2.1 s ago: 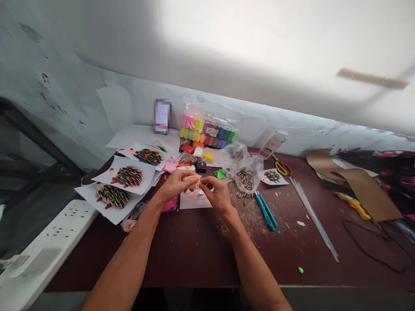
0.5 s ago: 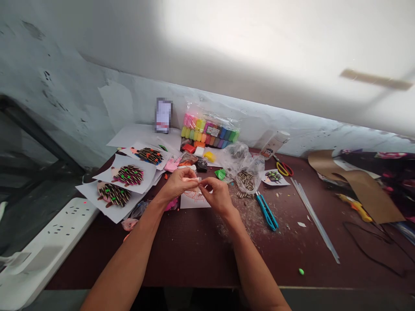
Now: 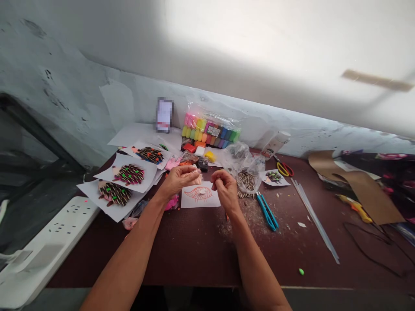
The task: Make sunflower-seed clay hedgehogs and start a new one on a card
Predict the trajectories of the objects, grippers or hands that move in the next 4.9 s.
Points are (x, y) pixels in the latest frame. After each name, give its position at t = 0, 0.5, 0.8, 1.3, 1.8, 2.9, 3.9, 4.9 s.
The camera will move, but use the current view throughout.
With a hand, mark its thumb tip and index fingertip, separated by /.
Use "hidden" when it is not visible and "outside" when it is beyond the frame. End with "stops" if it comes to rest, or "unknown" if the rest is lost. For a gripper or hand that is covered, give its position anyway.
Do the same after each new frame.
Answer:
larger peach clay lump: (196, 179) (197, 177) (198, 177) (197, 182) (197, 178) (188, 176) (168, 177) (168, 177)
small peach clay piece: (213, 182) (202, 176) (202, 176) (202, 180) (204, 176) (210, 182) (201, 188) (196, 191)
left hand: (202, 173)/(200, 173) (201, 171)/(199, 171) (203, 172)/(201, 171) (205, 178)/(203, 180) (203, 170)/(196, 175) (183, 171)/(187, 169) (189, 180)/(190, 182) (188, 181)/(193, 180)
right hand: (217, 180)/(213, 179) (203, 180)/(199, 173) (201, 178)/(200, 174) (201, 181)/(200, 182) (204, 177)/(204, 173) (213, 177)/(212, 175) (203, 188)/(201, 188) (199, 197)/(195, 196)

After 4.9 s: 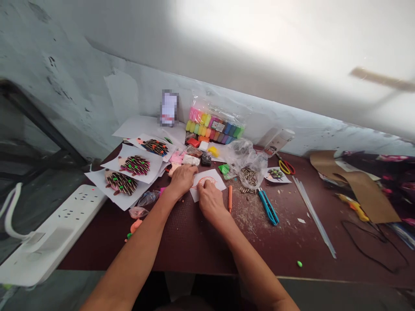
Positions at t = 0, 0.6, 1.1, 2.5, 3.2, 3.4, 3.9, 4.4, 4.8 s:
right hand: (202, 190)/(198, 189) (203, 195)/(198, 189) (205, 194)/(198, 188) (205, 196)/(197, 188) (196, 194)/(192, 193) (196, 194)/(190, 191) (198, 196)/(192, 192) (194, 195)/(188, 191) (199, 193)/(194, 189)

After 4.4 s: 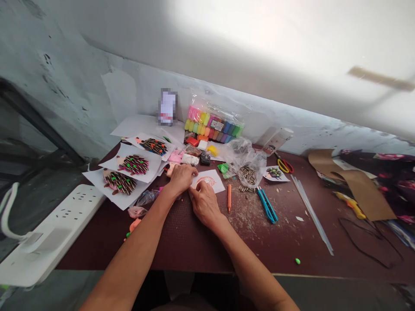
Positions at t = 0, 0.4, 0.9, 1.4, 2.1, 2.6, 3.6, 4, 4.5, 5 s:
right hand: (193, 194)/(187, 190) (198, 192)/(194, 189) (193, 193)/(189, 190) (202, 193)/(198, 188) (205, 191)/(199, 183) (204, 193)/(198, 186) (200, 196)/(196, 191) (202, 195)/(197, 190) (204, 195)/(198, 192) (205, 198)/(198, 193)

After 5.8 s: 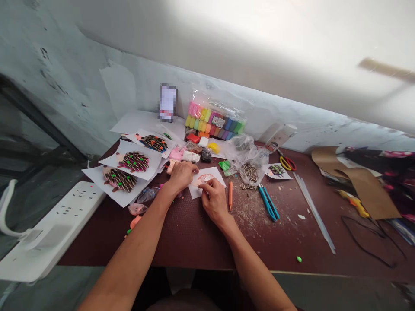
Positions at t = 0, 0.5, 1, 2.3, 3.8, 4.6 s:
small peach clay piece: (200, 183) (199, 184) (199, 182) (198, 183) (195, 182) (194, 177)
right hand: (205, 191)/(196, 187) (205, 193)/(197, 190) (204, 189)/(201, 190) (199, 190)/(195, 188) (200, 188)/(192, 184) (195, 182)/(192, 177)

